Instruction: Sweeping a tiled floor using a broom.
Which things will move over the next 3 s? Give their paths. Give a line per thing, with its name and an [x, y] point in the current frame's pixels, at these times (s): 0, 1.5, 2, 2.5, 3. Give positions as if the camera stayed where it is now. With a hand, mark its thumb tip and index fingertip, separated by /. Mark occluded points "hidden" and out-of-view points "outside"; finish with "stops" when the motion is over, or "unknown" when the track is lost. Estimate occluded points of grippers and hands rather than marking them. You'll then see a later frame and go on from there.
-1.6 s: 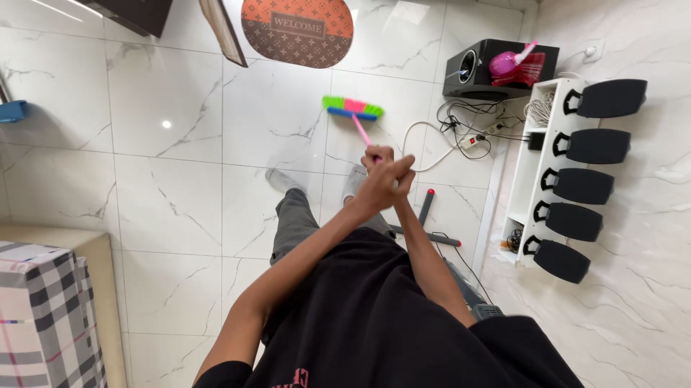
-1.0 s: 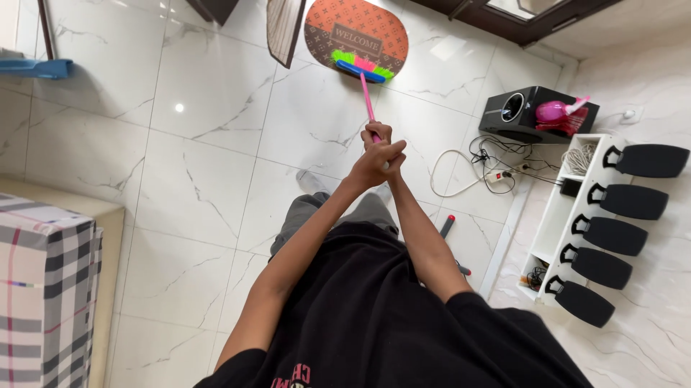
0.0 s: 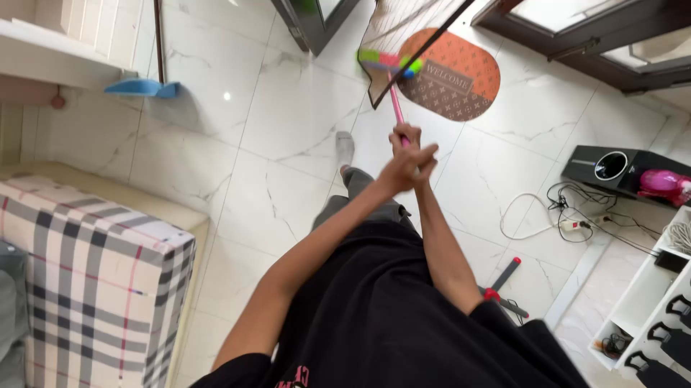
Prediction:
pink-handled broom with green bristles: [395, 101] [298, 76] [258, 71] [281, 119] [228, 153]
left hand: [435, 160]/[432, 156] [342, 140]/[342, 129] [270, 138]/[267, 133] [286, 178]/[274, 172] [221, 236]/[219, 231]
right hand: [408, 158]/[407, 154] [344, 154]/[340, 154] [333, 163]/[333, 164] [321, 187]/[325, 189] [235, 197]/[238, 194]

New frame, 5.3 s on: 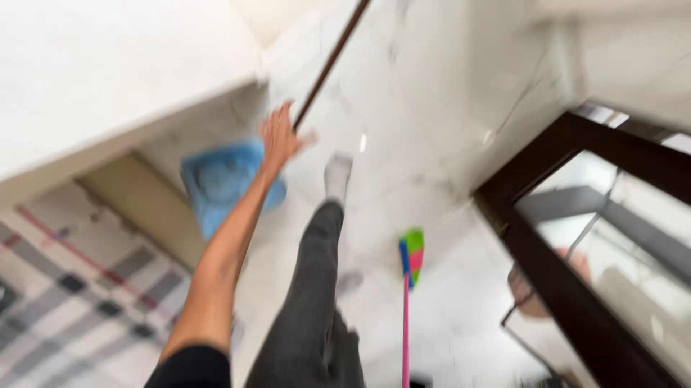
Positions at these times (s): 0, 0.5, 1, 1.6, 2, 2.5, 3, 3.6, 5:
pink-handled broom with green bristles: hidden hidden hidden [362, 358] [449, 308] [472, 282] [460, 319] [482, 276] [427, 361]
blue long-handled dustpan: [229, 183] [212, 276] outside outside outside outside [347, 346] [415, 330] [519, 101]
left hand: [312, 126]/[290, 98] [354, 208]/[343, 207] outside outside outside outside outside outside [468, 223]/[476, 195]

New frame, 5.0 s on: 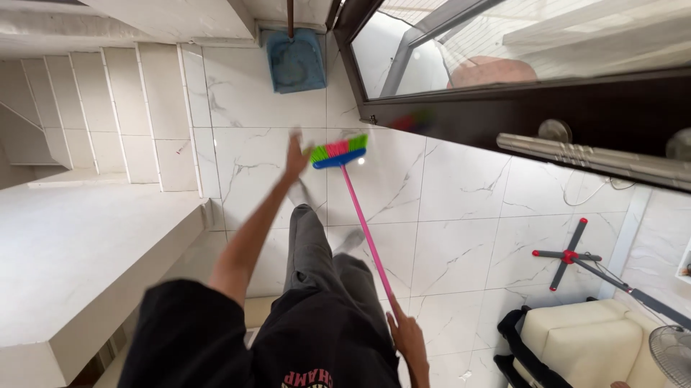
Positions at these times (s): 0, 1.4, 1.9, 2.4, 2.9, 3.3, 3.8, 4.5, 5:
pink-handled broom with green bristles: [362, 219] [353, 221] [274, 213] [346, 237] [265, 193] [335, 207] [390, 224] [428, 211] [425, 224]
left hand: [313, 145]/[301, 132] outside outside outside outside [385, 384]/[371, 365] [442, 336]/[426, 320] [486, 299]/[475, 285] [494, 298]/[482, 285]
right hand: [388, 315]/[393, 292] [405, 239]/[392, 224] [325, 208]/[317, 202] [437, 262]/[426, 244] [312, 207]/[307, 198] [400, 237]/[389, 223] [471, 266]/[462, 250] [495, 249]/[483, 236] [500, 254]/[488, 241]

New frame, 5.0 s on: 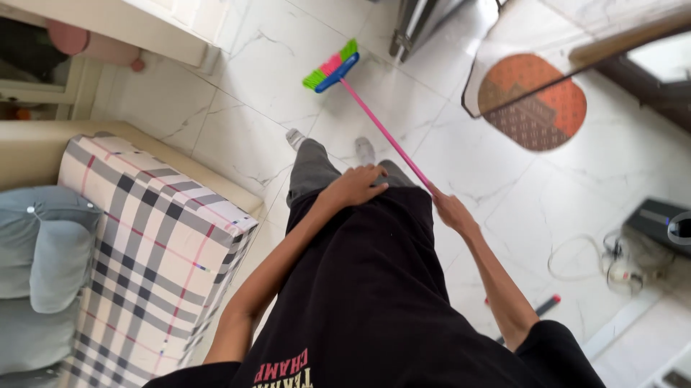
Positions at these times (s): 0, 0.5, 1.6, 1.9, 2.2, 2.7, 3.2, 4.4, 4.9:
pink-handled broom with green bristles: [376, 122] [287, 77] [265, 144] [169, 143] [114, 107] [168, 109] [114, 119] [199, 120] [237, 167]
left hand: [386, 186]/[384, 175] [340, 178]/[339, 168] [259, 212]/[265, 216] [252, 198]/[252, 191] [189, 165]/[184, 160] [228, 137]/[222, 121] [187, 135]/[182, 137] [258, 147]/[260, 144] [278, 201]/[275, 202]
right hand: [431, 196]/[428, 178] [323, 102]/[319, 97] [325, 177]/[322, 166] [218, 166]/[223, 152] [153, 125]/[156, 118] [215, 136]/[215, 128] [157, 159]/[159, 140] [232, 180]/[236, 166] [303, 222]/[303, 206]

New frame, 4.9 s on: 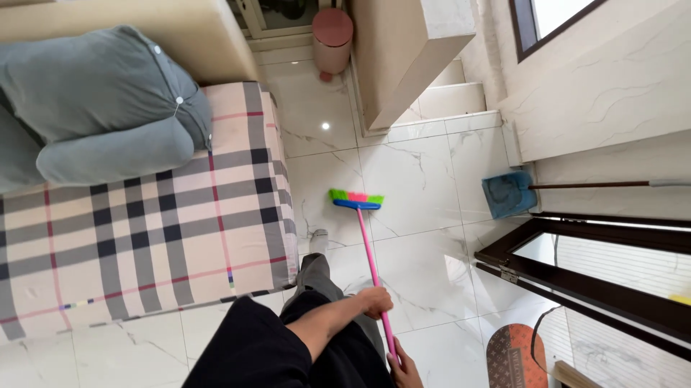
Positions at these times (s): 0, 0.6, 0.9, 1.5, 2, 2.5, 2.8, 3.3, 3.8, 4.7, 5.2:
pink-handled broom with green bristles: [368, 250] [345, 242] [402, 296] [386, 294] [419, 295] [350, 196] [404, 256] [426, 209] [444, 250] [507, 175] [531, 219]
left hand: [379, 311]/[375, 309] [356, 294]/[358, 291] [413, 344]/[414, 341] [397, 323]/[390, 319] [428, 328]/[423, 326] [343, 231]/[345, 230] [392, 305]/[394, 299] [401, 243]/[399, 240] [406, 269]/[413, 268] [453, 188]/[449, 182] [466, 226]/[465, 221]
right hand: [389, 352]/[393, 335] [374, 329]/[377, 313] outside/[444, 376] [418, 363]/[414, 354] [459, 385]/[461, 375] [364, 278]/[369, 265] [422, 339]/[422, 334] [426, 279]/[435, 280] [451, 273]/[438, 283] [525, 150]/[513, 162] [552, 168]/[538, 184]

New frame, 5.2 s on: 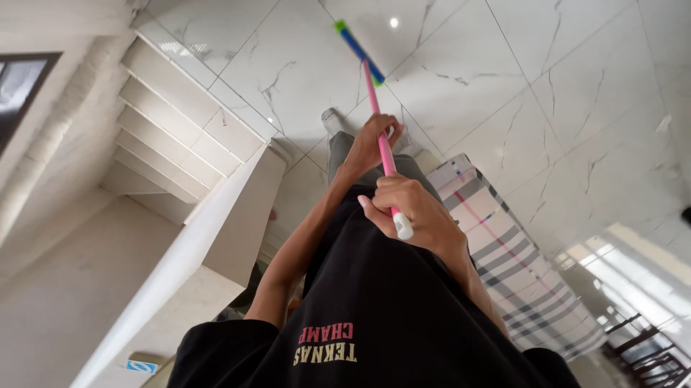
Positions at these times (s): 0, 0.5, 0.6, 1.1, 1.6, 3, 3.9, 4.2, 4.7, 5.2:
pink-handled broom with green bristles: [373, 95] [427, 127] [441, 121] [544, 187] [503, 164] [375, 83] outside outside [459, 33] outside
left hand: [402, 128]/[395, 129] [413, 155]/[419, 157] [423, 145]/[429, 149] [517, 223]/[521, 216] [476, 188]/[476, 185] [374, 93]/[370, 94] [341, 24]/[345, 13] [437, 20]/[440, 3] [424, 50]/[416, 41] outside/[470, 10]
right hand: [362, 203]/[394, 215] [411, 230]/[419, 232] [422, 229]/[430, 231] [578, 310]/[570, 305] [515, 259]/[511, 253] [339, 155]/[350, 164] [329, 37]/[337, 64] [428, 27]/[438, 58] [471, 59]/[473, 87] [492, 48]/[502, 73]

